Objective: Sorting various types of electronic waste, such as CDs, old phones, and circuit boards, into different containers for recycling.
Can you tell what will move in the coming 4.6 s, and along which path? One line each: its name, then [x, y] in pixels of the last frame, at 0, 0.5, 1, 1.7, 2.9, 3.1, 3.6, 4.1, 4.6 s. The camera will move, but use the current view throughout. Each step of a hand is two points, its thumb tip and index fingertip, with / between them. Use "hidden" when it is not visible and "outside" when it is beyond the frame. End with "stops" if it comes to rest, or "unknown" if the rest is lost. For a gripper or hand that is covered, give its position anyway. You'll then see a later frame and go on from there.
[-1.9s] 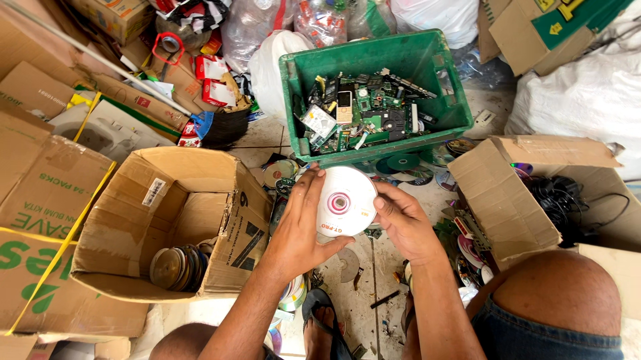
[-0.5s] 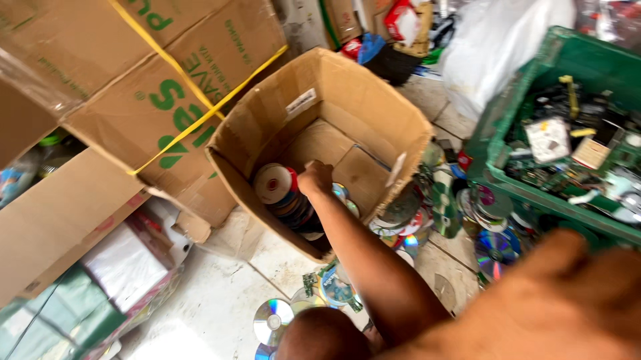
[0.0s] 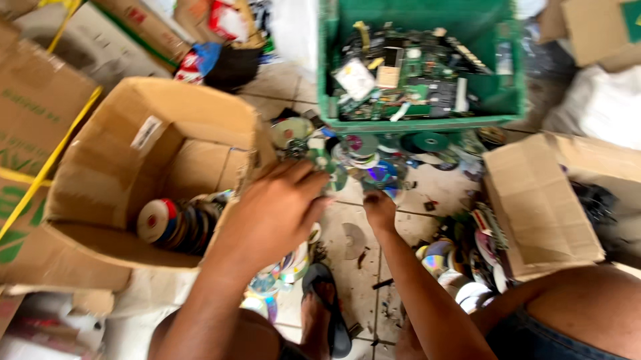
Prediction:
white disc stack with X logo: [381, 176] [384, 176] [379, 177] [379, 179] [403, 216] [397, 202] [406, 184] [398, 180] [391, 179]
left hand: [332, 200]/[325, 188] [364, 259]/[361, 226] [345, 257]/[346, 223] [352, 258]/[351, 225] [401, 265]/[433, 180] [398, 252]/[424, 167] [413, 236]/[395, 152] [400, 225]/[397, 148] [393, 223]/[383, 143]
right hand: [367, 200]/[361, 195] [376, 201]/[387, 171] [369, 202]/[385, 168] [360, 193]/[378, 162] [437, 217]/[394, 182] [431, 212]/[398, 185] [437, 189]/[426, 167] [422, 194]/[423, 157] [423, 200]/[423, 157]

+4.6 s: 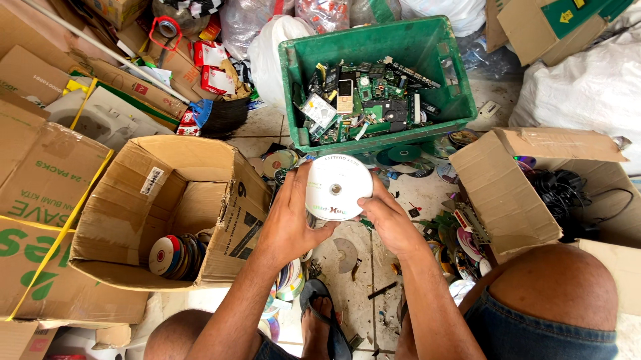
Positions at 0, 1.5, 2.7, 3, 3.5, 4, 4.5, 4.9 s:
white disc stack with X logo: [335, 188] [159, 256] [153, 251] stops
blue and white D-Link disc: [369, 186] [369, 186] [369, 186] [369, 186] [363, 188] [364, 192] [304, 199] [264, 210]
left hand: [335, 223]/[311, 159] [218, 176]/[211, 183] [351, 242]/[356, 219] [350, 286]/[352, 248] [338, 284]/[334, 251] [335, 264]/[332, 234] [293, 193]/[288, 177] [248, 203]/[247, 192]
right hand: [364, 202]/[363, 167] [178, 249]/[176, 241] [366, 248]/[365, 243] [358, 216]/[368, 204] [352, 212]/[365, 193] [355, 209]/[378, 190] [293, 227]/[322, 183] [289, 214]/[295, 181]

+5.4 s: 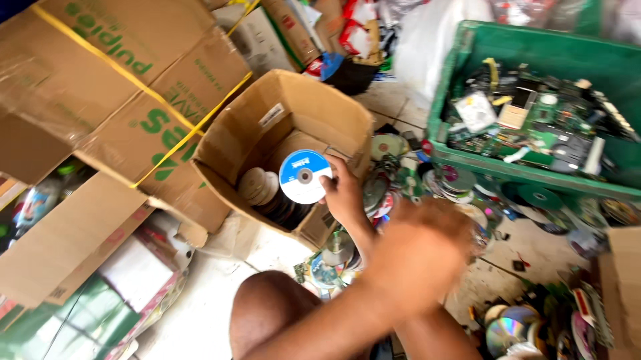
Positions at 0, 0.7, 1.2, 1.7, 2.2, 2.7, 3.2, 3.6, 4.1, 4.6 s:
blue and white D-Link disc: [304, 176] [260, 193] [264, 185] [264, 185] [264, 185] [264, 185] [264, 185] [264, 185] hidden hidden
colorful PlayStation disc: [476, 235] [476, 235] [476, 235] [476, 235] [476, 235] [484, 254] [530, 226] [489, 211] [274, 165] [261, 179]
left hand: [456, 242]/[451, 227] [453, 181]/[445, 191] [453, 168]/[447, 156] [462, 251]/[469, 221] [435, 259]/[439, 235] [459, 245]/[460, 224] [478, 222]/[475, 182] [448, 207]/[444, 186] [453, 176]/[430, 155] [437, 142]/[418, 148]
right hand: [328, 163]/[337, 159] [281, 191]/[282, 173] [400, 211]/[399, 195] [470, 275]/[472, 269] [462, 246]/[479, 256] [468, 268]/[470, 267] [511, 242]/[517, 226] [474, 226]/[479, 209] [298, 172]/[294, 168] [283, 187]/[285, 182]

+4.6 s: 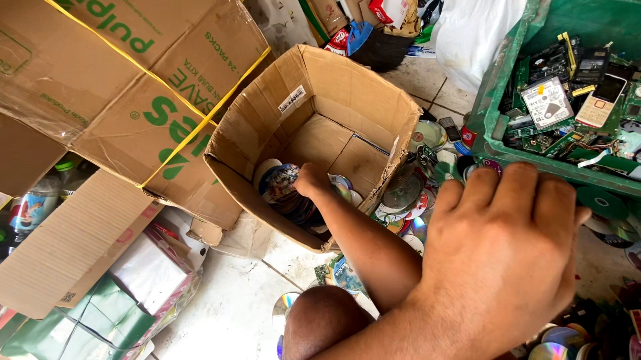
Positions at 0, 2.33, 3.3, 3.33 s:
colorful PlayStation disc: [281, 182] hidden [358, 207] [358, 207]
stained white disc: hidden [503, 237] [551, 259] [552, 260]
right hand: [304, 186]/[305, 180] [523, 244]/[534, 242] [588, 266]/[589, 248] [589, 266]/[590, 247]

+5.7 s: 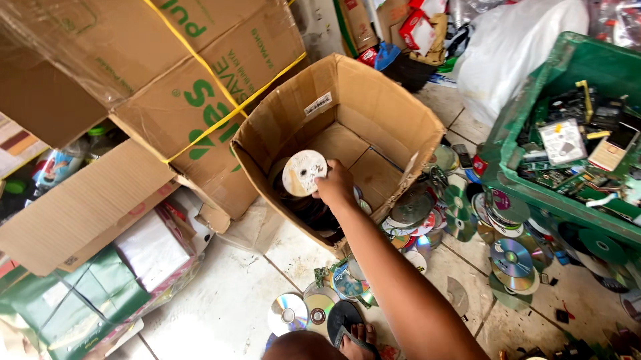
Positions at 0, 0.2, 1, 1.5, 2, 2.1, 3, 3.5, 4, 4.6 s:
stained white disc: [304, 173] [299, 174] [285, 172] stops
shiny silver-green disc bunch: hidden hidden hidden [529, 281] [529, 273] [528, 274] [546, 301] [617, 335] outside outside
right hand: [316, 178]/[326, 163] [312, 176]/[319, 167] [411, 215]/[409, 204] [505, 317]/[505, 309] [506, 267]/[547, 270] [503, 270]/[543, 272] [561, 319]/[564, 307] outside outside outside

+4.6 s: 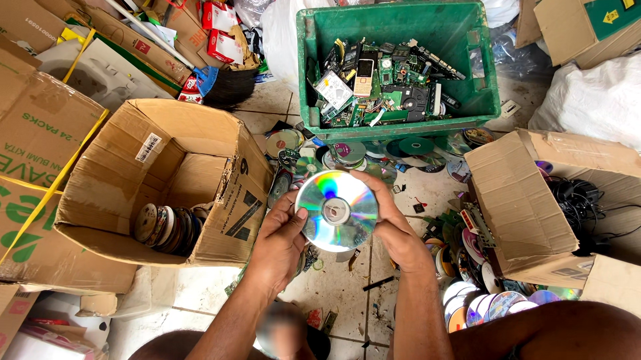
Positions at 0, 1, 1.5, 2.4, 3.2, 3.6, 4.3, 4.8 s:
shiny silver-green disc bunch: [335, 210] [195, 213] [153, 214] [144, 221] stops
white disc with handwriting: hidden [375, 197] [375, 197] [375, 197] [375, 197] [375, 197] [368, 196] [361, 174]
right hand: [366, 231]/[355, 169] [204, 207]/[195, 183] [166, 204]/[162, 190] [213, 234]/[210, 228] [353, 261]/[347, 256] [378, 225]/[386, 215] [371, 202]/[376, 202] [380, 186]/[382, 181]

